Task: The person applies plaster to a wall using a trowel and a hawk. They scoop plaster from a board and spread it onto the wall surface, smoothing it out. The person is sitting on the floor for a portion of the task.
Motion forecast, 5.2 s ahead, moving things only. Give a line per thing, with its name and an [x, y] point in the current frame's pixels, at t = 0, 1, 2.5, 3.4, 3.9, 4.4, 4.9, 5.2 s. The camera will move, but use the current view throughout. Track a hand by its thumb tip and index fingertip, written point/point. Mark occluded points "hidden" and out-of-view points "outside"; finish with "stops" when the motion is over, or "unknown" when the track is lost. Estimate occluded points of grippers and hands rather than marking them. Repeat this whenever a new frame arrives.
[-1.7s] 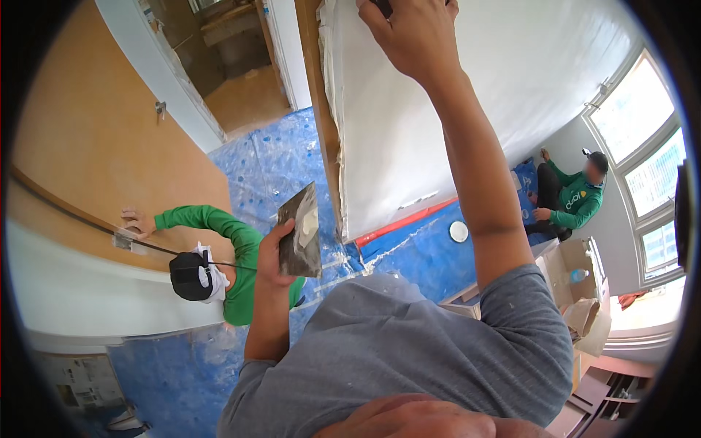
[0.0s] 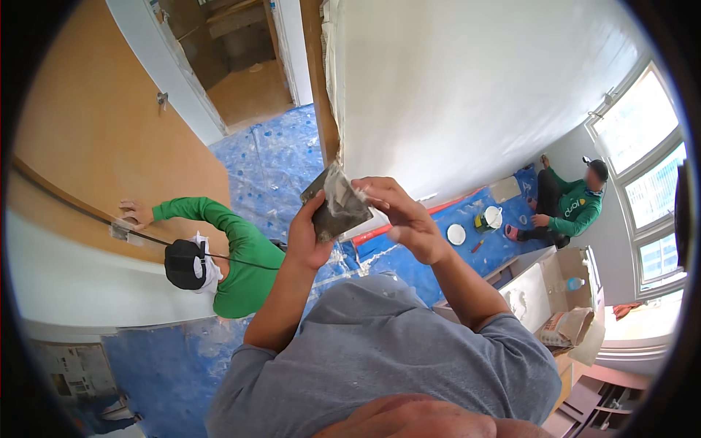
dark metal plastering blade: [329, 208] [311, 180] [296, 210] [331, 214] [318, 217] [316, 214] [338, 199] [348, 201]
gray metal plastering blade: [348, 197] [408, 174] [398, 86] outside [410, 9] [386, 124] [377, 190] [400, 178]
left hand: [317, 194]/[331, 186] [294, 166]/[304, 153] [281, 197]/[291, 187] [314, 201]/[324, 191] [300, 207]/[309, 198] [300, 202]/[310, 193] [318, 189]/[334, 180] [331, 184]/[349, 173]
right hand: [381, 231]/[359, 188] [435, 216]/[390, 195] [379, 110]/[371, 78] [392, 11]/outside [387, 36]/outside [368, 147]/[362, 118] [409, 212]/[377, 167] [417, 218]/[389, 184]

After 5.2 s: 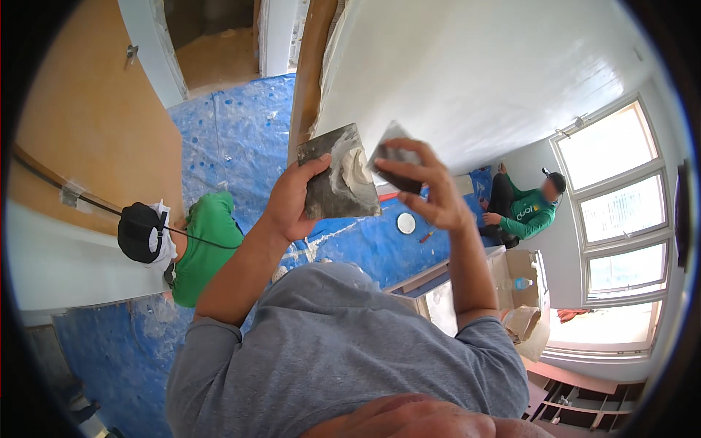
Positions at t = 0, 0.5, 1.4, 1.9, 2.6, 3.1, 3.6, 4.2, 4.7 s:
dark metal plastering blade: [337, 175] [328, 152] [276, 174] [268, 165] [266, 175] [280, 179] [287, 181] [325, 172] [339, 141]
gray metal plastering blade: [396, 159] [407, 159] [473, 9] [430, 60] [419, 104] [403, 104] [388, 105] [373, 180] [408, 185]
left hand: [324, 155]/[340, 146] [318, 132]/[324, 121] [265, 160]/[266, 146] [257, 150]/[260, 139] [255, 160]/[258, 147] [267, 166]/[271, 157] [275, 166]/[282, 156] [319, 159]/[333, 154] [338, 162]/[345, 137]
right hand: [409, 200]/[385, 163] [425, 204]/[388, 176] [467, 5]/outside [405, 78]/[414, 49] [398, 119]/[407, 93] outside [366, 122]/[372, 94] [380, 217]/[365, 179] [429, 187]/[404, 174]

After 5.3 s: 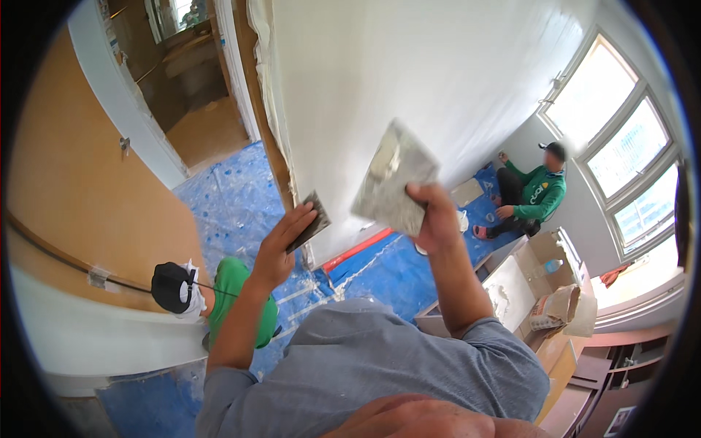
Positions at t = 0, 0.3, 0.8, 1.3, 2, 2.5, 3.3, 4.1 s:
dark metal plastering blade: [309, 221] [305, 248] [302, 249] [309, 237] [309, 239] [318, 240] [326, 229] [355, 211]
gray metal plastering blade: [394, 180] outside outside [392, 54] [369, 158] [374, 154] [382, 149] [400, 190]
left hand: [297, 237]/[317, 214] [304, 253]/[311, 232] [299, 259]/[302, 238] [304, 246]/[308, 225] [313, 255]/[310, 238] [322, 256]/[313, 233] [313, 227]/[315, 216] [342, 200]/[353, 192]
right hand: [411, 181]/[396, 157] [438, 31]/outside outside [406, 77]/[378, 40] [376, 173]/[357, 152] [446, 14]/outside [389, 161]/[373, 141] [415, 195]/[394, 186]

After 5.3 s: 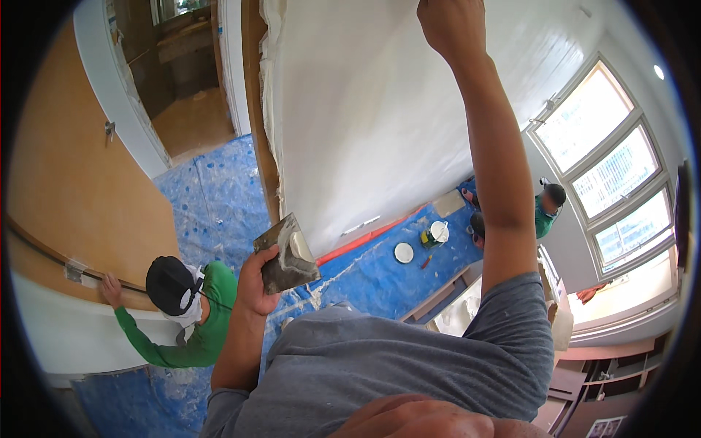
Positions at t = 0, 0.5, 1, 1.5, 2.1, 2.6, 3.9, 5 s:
dark metal plastering blade: [286, 255] [282, 261] [277, 265] [283, 265] [266, 272] [275, 265] [385, 245] [410, 297]
gray metal plastering blade: hidden [387, 60] [363, 147] [406, 89] [372, 56] [350, 163] [405, 248] [452, 283]
left hand: [272, 249]/[285, 237] [270, 251]/[283, 242] [264, 255]/[276, 248] [269, 257]/[281, 247] [252, 267]/[262, 258] [260, 257]/[272, 246] [381, 262]/[398, 244] [411, 275]/[421, 281]
right hand: outside [400, 79]/[375, 45] [364, 163]/[346, 143] [408, 110]/[387, 82] [387, 75]/[369, 41] [355, 180]/[334, 159] [415, 243]/[391, 236] [462, 278]/[443, 273]

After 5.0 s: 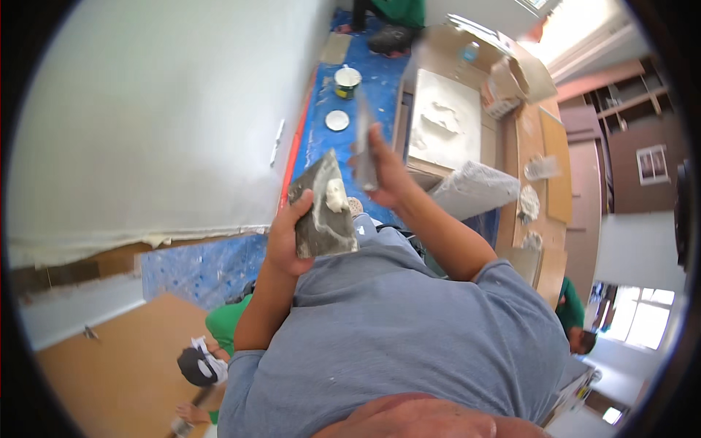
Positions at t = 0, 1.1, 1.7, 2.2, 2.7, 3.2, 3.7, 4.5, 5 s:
dark metal plastering blade: [323, 208] [387, 138] [397, 142] [396, 139] [434, 88] [393, 74] [350, 206] [253, 313] [233, 291]
gray metal plastering blade: [364, 142] [456, 140] [450, 148] [446, 158] [477, 79] [446, 61] [376, 172] [258, 295] [278, 213]
left hand: [302, 188]/[321, 180] [378, 127]/[384, 129] [386, 131]/[391, 135] [384, 125]/[389, 130] [426, 77]/[429, 79] [385, 74]/[382, 64] [371, 221]/[371, 195] [239, 333]/[230, 308] [216, 313]/[207, 289]
right hand: [369, 128]/[347, 140] [454, 143]/[456, 136] [442, 151]/[441, 144] [445, 159]/[441, 159] [497, 94]/[476, 74] [468, 63]/[440, 56] [360, 144]/[339, 173] [286, 306]/[234, 278] [283, 204]/[251, 220]

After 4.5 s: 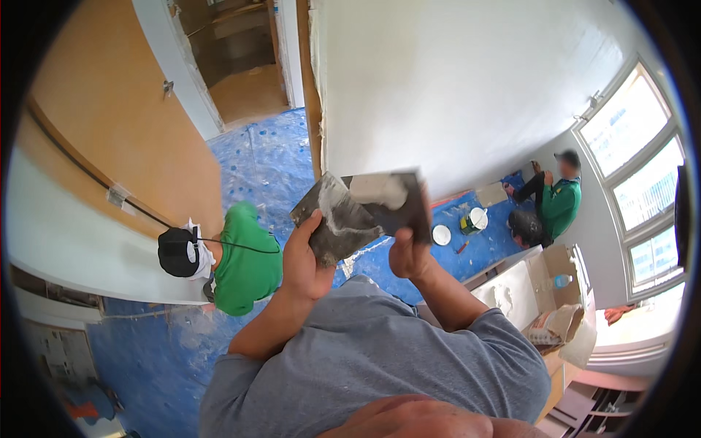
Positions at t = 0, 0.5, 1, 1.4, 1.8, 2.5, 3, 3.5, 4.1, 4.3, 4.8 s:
dark metal plastering blade: [335, 220] [350, 196] [334, 220] [317, 200] [301, 197] [269, 206] [274, 232] [268, 231] [270, 227] [269, 230] [268, 242]
gray metal plastering blade: [392, 204] [403, 209] [423, 189] [395, 181] [359, 186] [364, 163] [361, 111] [357, 106] [357, 122] [355, 131] [349, 166]
left hand: [313, 214]/[327, 201] [327, 188]/[338, 176] [321, 213]/[323, 201] [309, 189]/[309, 178] [295, 185]/[304, 180] [255, 195]/[254, 191] [262, 223]/[261, 214] [257, 223]/[258, 216] [259, 218]/[260, 213] [260, 221]/[260, 216] [260, 234]/[260, 230]
right hand: [393, 228]/[397, 182] [409, 210]/[389, 192] [459, 173]/[421, 169] [413, 217]/[385, 185] [376, 225]/[343, 202] [381, 180]/[368, 162] [341, 127]/[337, 108] [339, 122]/[335, 99] [336, 138]/[332, 121] [335, 146]/[331, 130] [333, 178]/[328, 165]

